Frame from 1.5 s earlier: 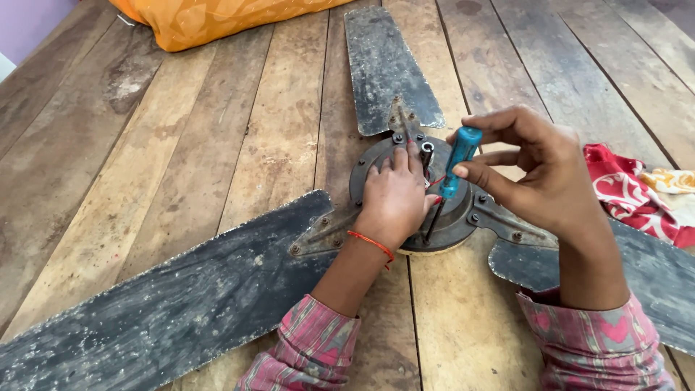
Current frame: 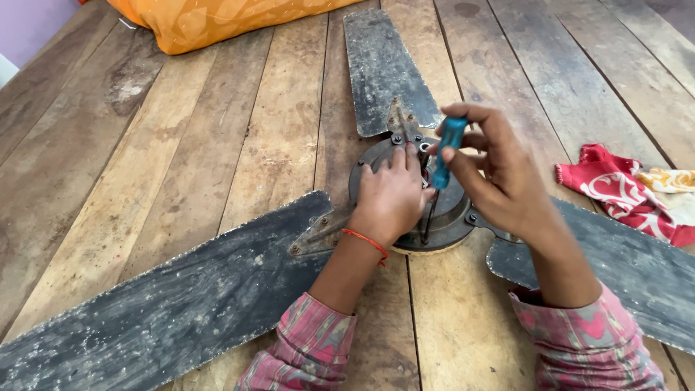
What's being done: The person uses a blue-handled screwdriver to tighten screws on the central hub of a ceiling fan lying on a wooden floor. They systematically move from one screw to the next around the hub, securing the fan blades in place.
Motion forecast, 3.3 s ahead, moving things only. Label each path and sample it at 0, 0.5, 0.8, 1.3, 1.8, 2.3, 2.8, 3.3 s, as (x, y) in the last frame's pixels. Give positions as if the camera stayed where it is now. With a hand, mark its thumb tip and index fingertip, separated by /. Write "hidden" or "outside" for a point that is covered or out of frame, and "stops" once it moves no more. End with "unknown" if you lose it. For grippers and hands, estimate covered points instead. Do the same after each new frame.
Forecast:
blue-handled screwdriver: (441, 176) (481, 202) stops
left hand: (434, 190)/(410, 138) (428, 120)/(411, 179) (432, 130)/(407, 187) (434, 137)/(404, 189) stops
right hand: (442, 144)/(442, 112) (479, 117)/(453, 148) (476, 118)/(453, 152) (471, 120)/(455, 152) (468, 119)/(457, 154) (465, 121)/(456, 153) stops

